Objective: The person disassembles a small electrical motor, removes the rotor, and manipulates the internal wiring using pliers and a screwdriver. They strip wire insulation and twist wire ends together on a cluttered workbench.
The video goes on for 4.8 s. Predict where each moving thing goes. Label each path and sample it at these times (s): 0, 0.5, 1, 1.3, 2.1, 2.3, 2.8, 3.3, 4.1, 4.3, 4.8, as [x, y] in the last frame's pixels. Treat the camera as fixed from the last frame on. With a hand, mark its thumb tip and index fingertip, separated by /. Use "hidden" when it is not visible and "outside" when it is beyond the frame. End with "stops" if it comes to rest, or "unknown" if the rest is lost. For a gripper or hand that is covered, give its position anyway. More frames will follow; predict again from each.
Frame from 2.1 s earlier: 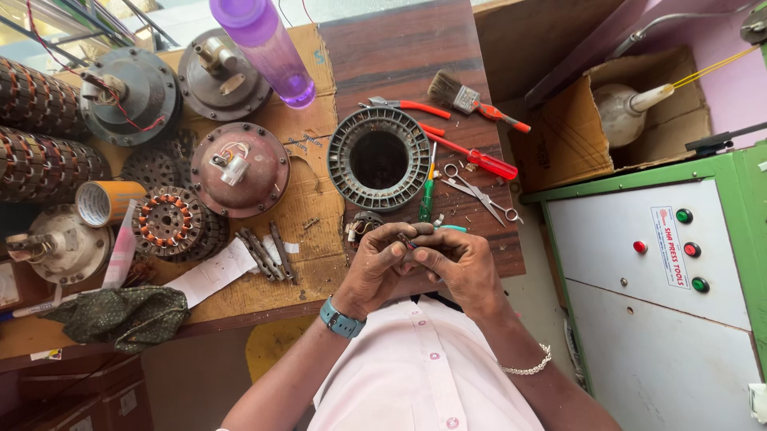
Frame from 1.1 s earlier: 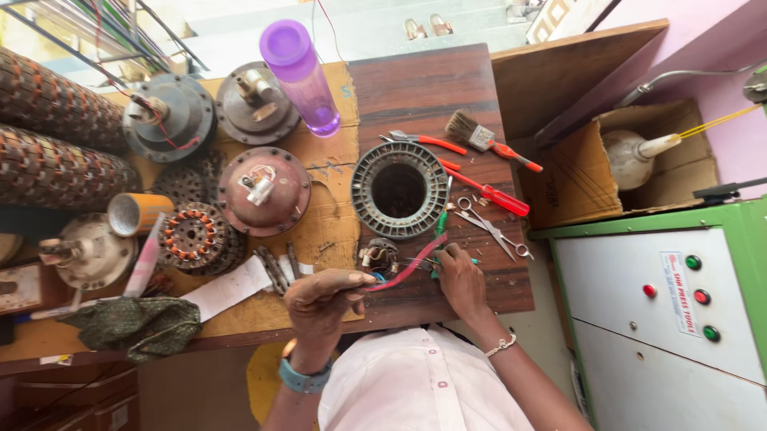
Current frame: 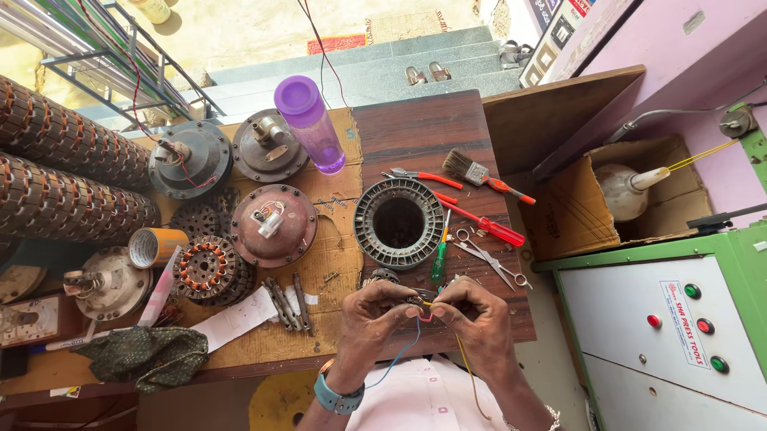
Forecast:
yellow wire: [463, 351] [443, 370] [446, 370] [445, 377] [376, 306] [346, 305] [287, 303] [267, 292] [328, 326] [312, 310] [312, 310]
red wire: [425, 318] [419, 290] [446, 233] [425, 251] [378, 291] [364, 298] [328, 314] [271, 289] [319, 305] [332, 309] [332, 309]
blue wire: [401, 353] [365, 325] hidden hidden [374, 302] [359, 306] [309, 311] [260, 288] [278, 341] [296, 326] [296, 326]
small motor stator: [382, 279] [382, 279] [382, 279] [382, 279] [382, 279] [382, 279] [382, 279] [382, 279] [382, 279] [382, 279] [395, 290]
left hand: [416, 310]/[412, 295] [417, 320]/[410, 306] [412, 307]/[407, 297] [409, 300]/[405, 282] [338, 262]/[339, 253] [324, 270]/[327, 260] [270, 292]/[275, 281] [247, 287]/[248, 281] [359, 286]/[353, 274] [357, 281]/[347, 267] [405, 309]/[405, 286]
right hand: [432, 310]/[437, 311] [418, 321]/[416, 315] [408, 311]/[404, 303] [410, 301]/[411, 300] [424, 302]/[412, 308] [422, 316]/[420, 325] [420, 334]/[427, 358] [428, 334]/[441, 341] [470, 297]/[473, 296] [483, 293]/[484, 289] [463, 320]/[465, 288]

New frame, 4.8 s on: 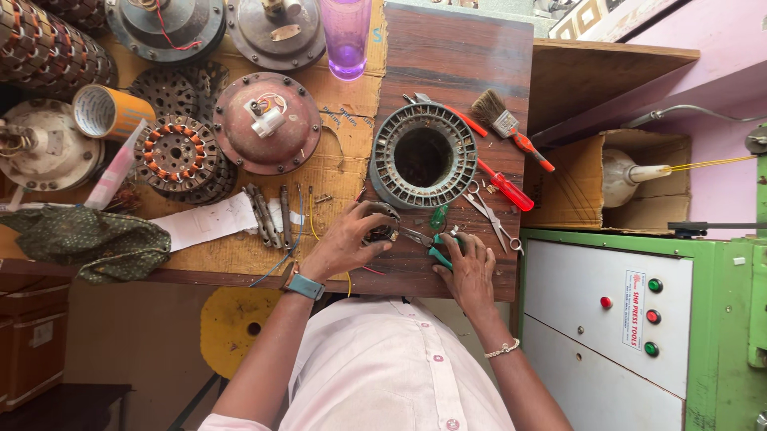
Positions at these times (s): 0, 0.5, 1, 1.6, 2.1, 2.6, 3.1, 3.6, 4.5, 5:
teal-handled pliers: [435, 245] [442, 256] [473, 257] [412, 246] [411, 235] [410, 240] [413, 244] [413, 246] [413, 250] [425, 251]
small motor stator: [380, 227] [376, 227] [367, 229] [372, 235] [377, 242] [377, 247] [382, 249] [386, 240] [378, 247] [378, 247]
left hand: [386, 249]/[390, 225] [389, 245]/[392, 219] [385, 218]/[384, 215] [379, 202]/[374, 196] [385, 215]/[385, 208] [396, 222]/[395, 216] [398, 226]/[396, 220] [390, 200]/[387, 194] [411, 286]/[409, 278] [403, 297]/[388, 295]
right hand: [437, 268]/[446, 238] [445, 267]/[449, 252] [464, 287]/[469, 248] [421, 267]/[419, 232] [430, 262]/[410, 220] [432, 266]/[413, 224] [411, 266]/[410, 229] [409, 256]/[414, 235] [460, 236]/[430, 227] [481, 230]/[455, 241]

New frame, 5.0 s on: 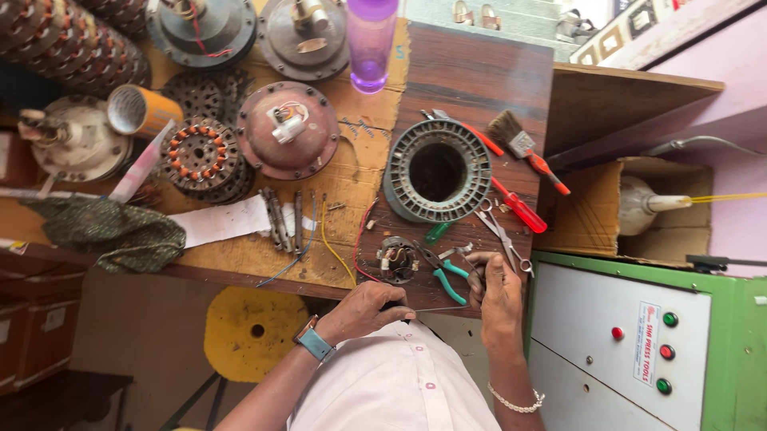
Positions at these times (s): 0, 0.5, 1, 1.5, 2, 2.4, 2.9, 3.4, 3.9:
yellow wire: [328, 245] [328, 245] [328, 245] [328, 245] [367, 270] [377, 280] [386, 291] [384, 255] [377, 252]
red wire: [357, 244] [357, 244] [357, 244] [357, 244] [357, 244] [357, 244] [369, 271] [373, 238] [368, 243]
blue wire: [304, 250] [304, 250] [304, 250] [304, 250] [317, 245] [315, 250] [310, 248] [371, 244] [365, 244]
thin silver solder wire: [437, 309] [499, 288] [560, 268] [553, 268] [567, 278] [570, 289] [557, 281] [542, 290] [533, 282]
left hand: [414, 316]/[399, 312] [300, 249]/[288, 247] [309, 207]/[299, 191] [312, 210]/[306, 181] [374, 212]/[367, 188] [360, 213]/[366, 197] [358, 216]/[361, 217] [356, 205]/[347, 180] [358, 205]/[348, 188]
right hand: [497, 256]/[470, 264] [577, 244]/[568, 248] [608, 271]/[602, 276] [604, 275]/[594, 276] [619, 278]/[608, 283] [615, 285]/[606, 287] [594, 282]/[588, 282] [576, 283]/[569, 284] [568, 274]/[560, 275]

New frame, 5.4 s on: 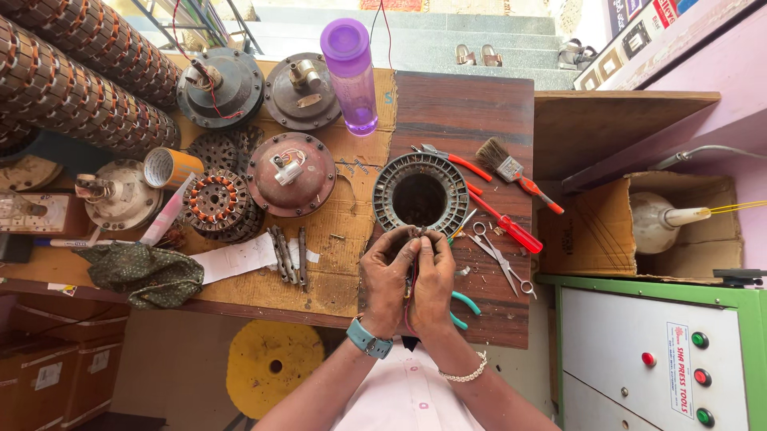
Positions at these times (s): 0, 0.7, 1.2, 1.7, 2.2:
yellow wire: [407, 287] [410, 319] hidden hidden hidden
red wire: [409, 306] [432, 299] [432, 280] [436, 283] [457, 268]
blue wire: hidden [407, 352] [451, 334] [460, 333] [476, 345]
left hand: [416, 241]/[414, 227] [429, 245]/[435, 239] [435, 241]/[456, 230] [442, 256]/[459, 248] [443, 250]/[459, 241]
right hand: [426, 237]/[417, 236] [439, 248]/[432, 245] [443, 251]/[436, 249] [451, 257]/[443, 251] [451, 251]/[444, 249]

